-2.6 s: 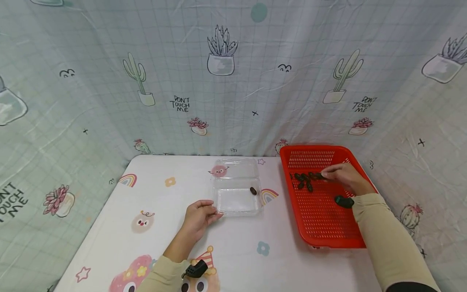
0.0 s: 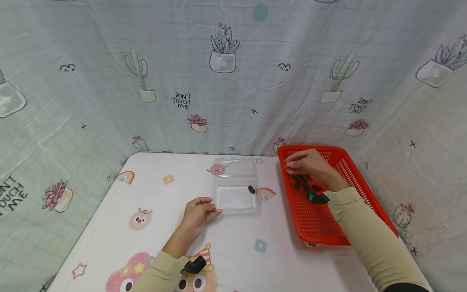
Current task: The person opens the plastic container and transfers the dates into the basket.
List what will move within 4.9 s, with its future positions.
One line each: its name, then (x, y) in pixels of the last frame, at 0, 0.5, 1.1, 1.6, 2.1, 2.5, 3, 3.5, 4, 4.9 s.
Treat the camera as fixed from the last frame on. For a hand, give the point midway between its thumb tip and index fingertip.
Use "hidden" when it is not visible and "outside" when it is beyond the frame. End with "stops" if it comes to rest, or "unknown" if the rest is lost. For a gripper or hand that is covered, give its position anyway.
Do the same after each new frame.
dark brown date: (251, 189) (251, 189) hidden hidden hidden (244, 190) (256, 180) (280, 174) (302, 174) (320, 181)
right hand: (285, 163) (255, 173) (247, 186) (245, 188) (244, 190) (241, 187) (254, 177) (279, 170) (300, 169) (319, 179)

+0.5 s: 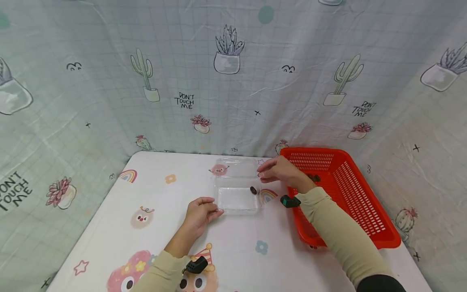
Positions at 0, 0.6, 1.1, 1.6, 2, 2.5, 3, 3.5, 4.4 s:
dark brown date: (253, 191) hidden hidden hidden (246, 191) (259, 181) (283, 175) (305, 175) (322, 183)
right hand: (257, 174) (249, 187) (247, 189) (246, 191) (243, 188) (256, 178) (282, 172) (303, 171) (321, 181)

